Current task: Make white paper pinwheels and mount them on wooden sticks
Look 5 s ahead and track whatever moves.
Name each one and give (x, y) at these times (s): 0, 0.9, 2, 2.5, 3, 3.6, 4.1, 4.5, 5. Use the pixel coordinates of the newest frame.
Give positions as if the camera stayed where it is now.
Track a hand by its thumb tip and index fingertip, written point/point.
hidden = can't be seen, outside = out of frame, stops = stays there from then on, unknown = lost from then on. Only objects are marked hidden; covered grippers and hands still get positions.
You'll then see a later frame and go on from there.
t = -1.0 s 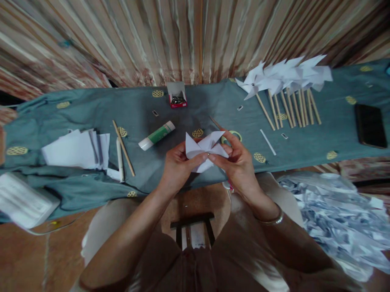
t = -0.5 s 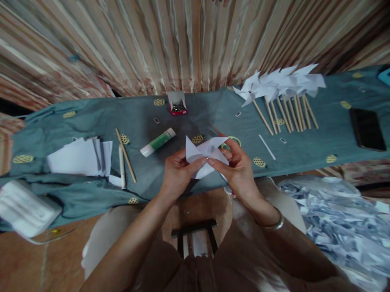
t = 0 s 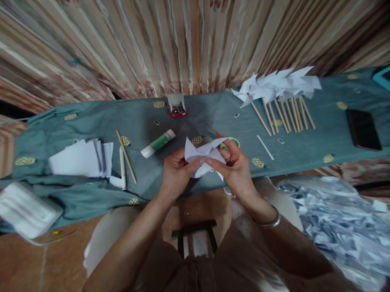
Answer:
white paper pinwheel: (204, 155) (202, 155) (200, 153) (202, 152) (202, 152) (200, 152) (199, 154) (199, 160) (197, 164)
wooden stick: (127, 157) (127, 157) (127, 157) (127, 157) (127, 159) (134, 156) (134, 151) (175, 170) (189, 176)
left hand: (208, 159)/(202, 153) (206, 158)/(201, 152) (175, 144)/(182, 141) (120, 146)/(120, 142) (127, 164)/(139, 158) (136, 154)/(131, 144) (135, 152)/(136, 148) (179, 169)/(180, 166) (192, 178)/(193, 183)
right hand: (207, 160)/(216, 139) (205, 158)/(213, 140) (202, 154)/(205, 141) (204, 154)/(209, 142) (204, 154)/(208, 142) (202, 154)/(206, 142) (201, 156)/(204, 147) (201, 162)/(204, 153) (202, 166)/(204, 160)

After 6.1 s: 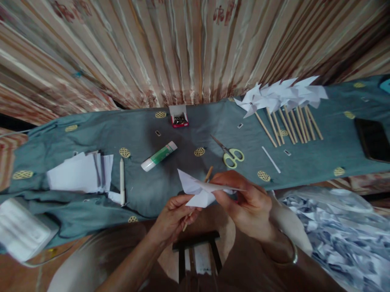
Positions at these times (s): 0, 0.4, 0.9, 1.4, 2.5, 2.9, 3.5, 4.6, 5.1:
white paper pinwheel: (205, 190) (208, 189) (210, 189) (212, 188) (213, 189) (213, 189) (214, 188) (195, 178) (192, 178)
wooden stick: (197, 200) (198, 200) (198, 200) (199, 202) (199, 202) (199, 202) (199, 202) (184, 166) (179, 163)
left hand: (199, 206)/(199, 212) (199, 203)/(197, 212) (199, 201)/(197, 214) (200, 202)/(204, 211) (200, 202)/(205, 213) (201, 203)/(204, 213) (200, 203)/(205, 214) (199, 184)/(196, 179) (194, 183)/(190, 180)
right hand: (216, 190)/(214, 186) (220, 192)/(214, 188) (226, 191)/(218, 188) (228, 191)/(220, 187) (228, 192)/(220, 186) (228, 193)/(221, 185) (228, 193)/(221, 186) (198, 181)/(207, 181) (198, 178)/(202, 177)

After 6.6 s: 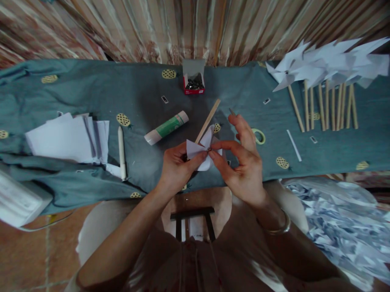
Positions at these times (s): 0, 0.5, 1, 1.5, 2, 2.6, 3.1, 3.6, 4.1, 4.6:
white paper pinwheel: (204, 151) (206, 150) (207, 151) (205, 149) (205, 147) (207, 150) (207, 150) (201, 142) (198, 139) (201, 141)
wooden stick: (202, 132) (203, 132) (205, 132) (196, 130) (196, 130) (200, 132) (201, 132) (189, 126) (183, 124) (191, 125)
left hand: (209, 154)/(205, 153) (210, 154)/(206, 155) (210, 154)/(206, 157) (208, 151)/(202, 158) (208, 150)/(201, 157) (212, 153)/(205, 160) (211, 154)/(203, 161) (202, 145)/(197, 152) (199, 141)/(192, 152) (204, 145)/(199, 149)
right hand: (214, 154)/(211, 151) (212, 155)/(213, 156) (212, 157)/(214, 157) (215, 157)/(217, 158) (215, 159)/(217, 161) (213, 158)/(214, 159) (214, 158)/(215, 159) (223, 158)/(218, 156) (231, 146)/(225, 142) (211, 153)/(214, 152)

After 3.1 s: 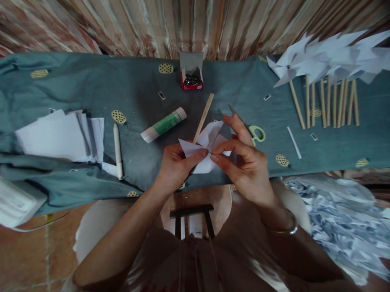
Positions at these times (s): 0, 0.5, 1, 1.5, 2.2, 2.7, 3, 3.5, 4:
white paper pinwheel: (205, 148) (199, 140) (196, 136) (199, 139) stops
wooden stick: (199, 129) (187, 122) (180, 120) (188, 122) (191, 125) stops
left hand: (210, 152)/(202, 159) (201, 142)/(195, 150) (197, 138)/(190, 149) (202, 143)/(197, 147) (202, 145)/(198, 147) (203, 146)/(199, 149) (201, 147)/(199, 150) (203, 145)/(199, 150) (204, 146)/(199, 150)
right hand: (213, 156)/(214, 157) (222, 156)/(217, 154) (230, 144)/(224, 139) (209, 150)/(212, 150) (209, 150)/(209, 150) (207, 151)/(207, 152) (206, 153)/(207, 153) (208, 149)/(209, 153) (209, 147)/(210, 151)

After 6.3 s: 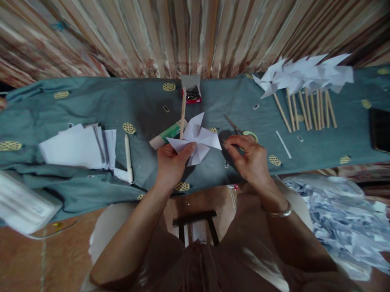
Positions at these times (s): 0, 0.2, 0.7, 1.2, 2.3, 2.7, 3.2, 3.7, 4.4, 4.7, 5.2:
white paper pinwheel: (196, 140) (200, 144) (203, 146) (206, 150) (205, 153) (204, 155) (205, 152) (204, 154) (208, 152) (209, 152) (210, 149)
wooden stick: (182, 127) (190, 131) (197, 133) (201, 133) (206, 132) (212, 134) (211, 136) (204, 138) (201, 140) (203, 138) (196, 135)
small metal thumbtack: (224, 143) (221, 151) (215, 153) (210, 155) (210, 155) (209, 155) hidden hidden hidden hidden (210, 150)
left hand: (196, 144)/(188, 155) (202, 147)/(198, 151) (205, 150)/(202, 156) (209, 154)/(206, 160) (212, 155)/(207, 159) (210, 156)/(205, 165) (211, 157)/(204, 163) (210, 156)/(204, 160) (210, 156)/(203, 162) (213, 156)/(204, 163) (211, 153)/(204, 155)
right hand: (228, 146)/(223, 148) (228, 152)/(225, 154) (220, 162)/(211, 162) (216, 157)/(211, 159) (213, 159)/(213, 158) (212, 158)/(213, 158) (210, 157)/(210, 156) (210, 155)/(215, 146) (211, 155)/(214, 152) (212, 155)/(214, 156) (212, 153)/(213, 152)

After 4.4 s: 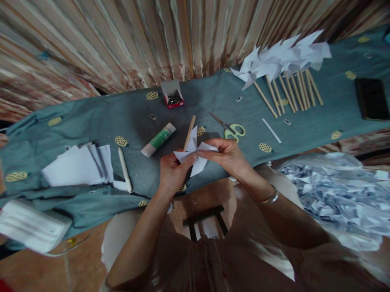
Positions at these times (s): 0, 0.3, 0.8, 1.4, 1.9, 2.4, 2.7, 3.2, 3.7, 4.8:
white paper pinwheel: (195, 152) (196, 152) (196, 149) (194, 150) (200, 143) (212, 145) (210, 149) (210, 148) (216, 147) (224, 159)
wooden stick: (187, 142) (188, 140) (182, 139) (178, 137) (181, 142) (190, 147) (199, 152) (203, 156) (205, 161) (203, 160)
left hand: (198, 156)/(193, 163) (200, 155)/(194, 163) (198, 153)/(192, 156) (194, 152)/(190, 152) (180, 143)/(189, 155) (191, 149)/(192, 161) (199, 157)/(195, 169) (200, 157)/(196, 174) (200, 163)/(194, 178) (199, 162)/(201, 168)
right hand: (197, 155)/(201, 152) (198, 155)/(202, 155) (197, 153)/(200, 152) (195, 153)/(198, 151) (201, 147)/(202, 144) (214, 149)/(216, 148) (216, 151)/(218, 153) (228, 153)/(219, 141) (233, 152)/(221, 139) (235, 158)/(228, 147)

